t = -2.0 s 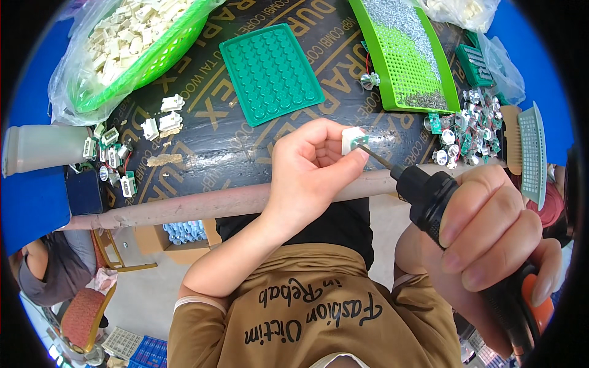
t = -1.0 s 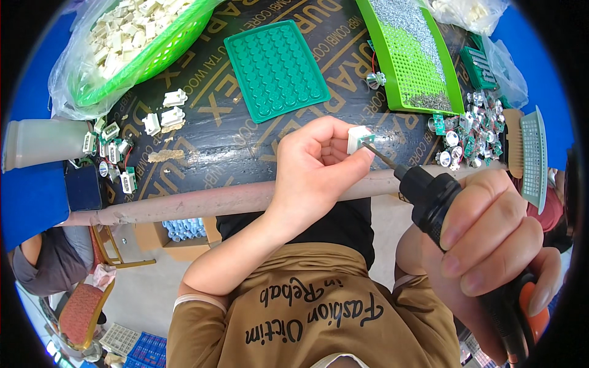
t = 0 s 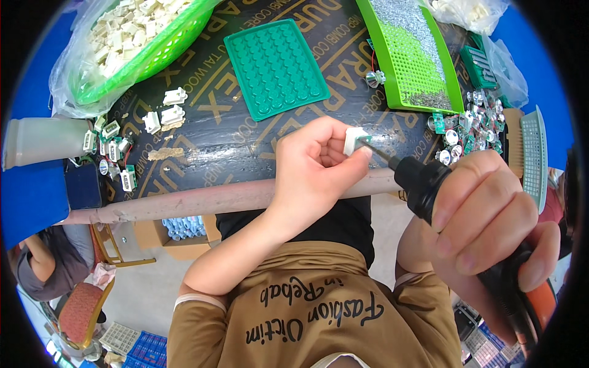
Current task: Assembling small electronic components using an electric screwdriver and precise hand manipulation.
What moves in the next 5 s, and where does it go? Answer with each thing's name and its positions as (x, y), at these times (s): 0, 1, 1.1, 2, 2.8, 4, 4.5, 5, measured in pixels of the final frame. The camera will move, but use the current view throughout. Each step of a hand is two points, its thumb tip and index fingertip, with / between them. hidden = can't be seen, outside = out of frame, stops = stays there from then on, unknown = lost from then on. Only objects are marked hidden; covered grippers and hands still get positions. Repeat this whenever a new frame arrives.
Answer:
black and orange electric screwdriver: (479, 244) (500, 100) stops
assembled white LED module with green board: (355, 141) (311, 163) (311, 164) (319, 174) (317, 168) (86, 143) stops
left hand: (364, 154)/(363, 141) (314, 180)/(307, 141) (314, 182)/(307, 145) (317, 189)/(317, 152) (314, 183)/(314, 148) (79, 135)/(78, 139) (75, 140)/(73, 145) (78, 134)/(76, 142)
right hand: outside/(520, 306) (334, 185)/(345, 143) (332, 184)/(338, 150) (335, 189)/(347, 159) (335, 184)/(345, 151) (355, 168)/(353, 161) stops

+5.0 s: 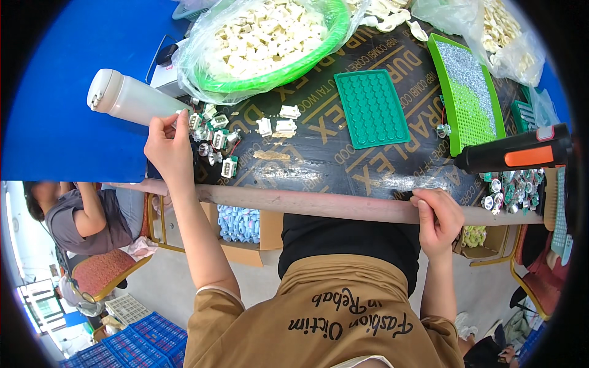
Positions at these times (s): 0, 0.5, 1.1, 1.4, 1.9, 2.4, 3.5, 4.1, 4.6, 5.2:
white plastic battery housing: (285, 125) (292, 128) (336, 166) (364, 166) (366, 165) (369, 161) (393, 181) (394, 174) (392, 170) (388, 172)
green circuit board with wired LED reflector: (443, 129) (443, 129) (443, 129) (434, 136) (418, 148) (417, 139) (406, 184) (404, 180) (399, 180) (396, 179)
left hand: (184, 113)/(179, 119) (283, 135)/(288, 122) (328, 157)/(337, 147) (351, 156)/(365, 153) (356, 157)/(365, 148) (365, 164)/(372, 150) (380, 185)/(394, 165) (395, 192)/(401, 155) (396, 181)/(399, 151) (395, 179)/(392, 146)
right hand: (420, 198)/(419, 194) (419, 202)/(420, 196) (468, 207)/(469, 199) (434, 152)/(438, 131) (425, 192)/(426, 181) (421, 154)/(426, 149) (421, 180)/(415, 182) (420, 183)/(418, 181) (414, 182)/(416, 183) (412, 181)/(414, 182)

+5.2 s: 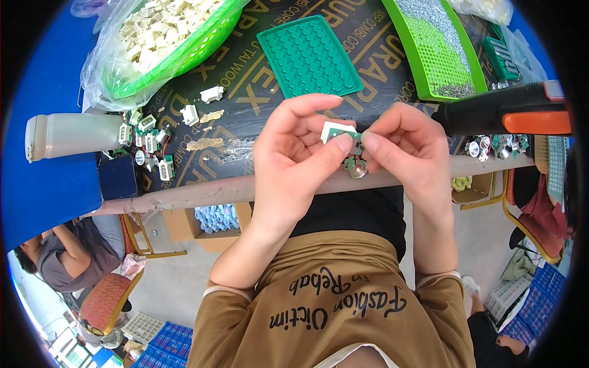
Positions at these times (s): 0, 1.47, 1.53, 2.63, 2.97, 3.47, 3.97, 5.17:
black and orange electric screwdriver: (511, 110) (511, 110) (511, 110) (511, 110) (511, 110) (540, 119) hidden (500, 28)
white plastic battery housing: (337, 132) (369, 126) (369, 126) (368, 123) (366, 122) (365, 119) (362, 117) (358, 118)
green circuit board with wired LED reflector: (346, 141) (379, 135) (379, 135) (377, 132) (378, 132) (376, 128) (372, 126) (368, 126)
left hand: (346, 140)/(334, 100) (375, 134)/(345, 95) (373, 135)/(343, 95) (372, 135)/(341, 95) (372, 131)/(342, 93) (368, 123)/(347, 90) (365, 122)/(345, 90) (361, 120)/(340, 90)
right hand: (369, 139)/(373, 140) (388, 145)/(382, 109) (387, 145)/(384, 109) (386, 144)/(384, 109) (419, 143)/(425, 116) (497, 126)/(516, 77) unknown

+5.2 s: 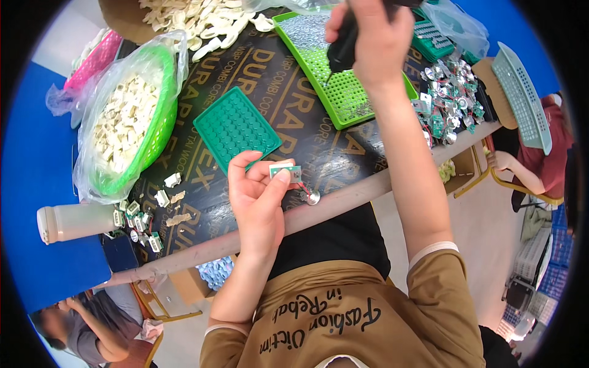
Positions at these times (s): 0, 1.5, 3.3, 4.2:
black and orange electric screwdriver: (364, 23) (263, 56) (240, 52) (308, 42)
white plastic battery housing: (281, 171) (258, 148) (268, 189) (245, 173)
green circuit board with wired LED reflector: (291, 175) (268, 151) (278, 190) (256, 177)
left hand: (281, 173)/(260, 152) (261, 150)/(254, 122) (282, 192)/(272, 179) (250, 178)/(258, 151)
right hand: outside (348, 31)/(206, 24) (340, 46)/(211, 43) (515, 68)/outside

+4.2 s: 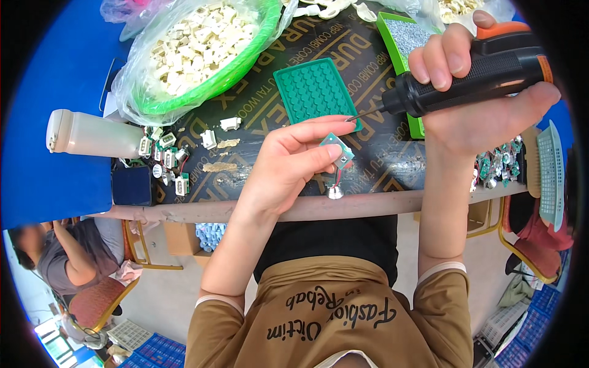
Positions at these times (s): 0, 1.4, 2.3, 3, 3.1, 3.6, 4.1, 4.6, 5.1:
black and orange electric screwdriver: (474, 72) (476, 69) (518, 236) (514, 218) (513, 208) (512, 190) (511, 201) (510, 208) (515, 212)
white plastic battery housing: (329, 144) (324, 133) (364, 197) (374, 204) (374, 201) (364, 191) (368, 193) hidden hidden
green circuit board with wired LED reflector: (340, 151) (333, 139) (361, 205) (374, 213) (374, 210) (367, 200) (370, 199) hidden hidden
left hand: (337, 150)/(347, 128) (334, 139)/(339, 117) (351, 208)/(371, 184) (360, 216)/(380, 187) (362, 209)/(389, 185) (352, 204)/(374, 177) (353, 200)/(374, 180) (348, 196)/(369, 177) (333, 198)/(358, 178)

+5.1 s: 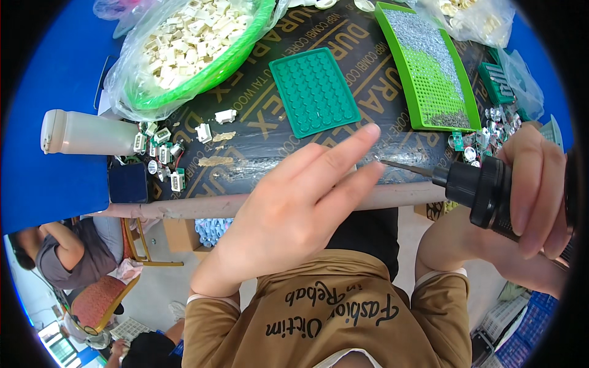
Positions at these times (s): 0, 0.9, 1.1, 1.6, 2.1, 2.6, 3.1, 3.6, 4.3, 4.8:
black and orange electric screwdriver: (520, 207) (509, 222) (502, 235) (523, 209) (481, 215) (472, 208) (469, 207) (448, 202) (518, 170) (460, 68)
white plastic battery housing: hidden hidden hidden (341, 139) (344, 140) (346, 141) (345, 143) (342, 143) (359, 138) (331, 149)
green circuit board with wired LED reflector: hidden hidden hidden (353, 144) (354, 144) (354, 145) (353, 147) (351, 146) (359, 143) (321, 153)
left hand: (332, 191)/(358, 170) (343, 184)/(376, 157) (347, 179)/(379, 152) (351, 149)/(351, 118) (354, 144)/(332, 110) (355, 146)/(333, 112) (355, 148)/(331, 114) (355, 147)/(327, 119) (357, 133)/(356, 109) (302, 141)/(331, 123)
right hand: (548, 286)/(548, 247) (542, 308)/(536, 256) (518, 346)/(543, 265) unknown

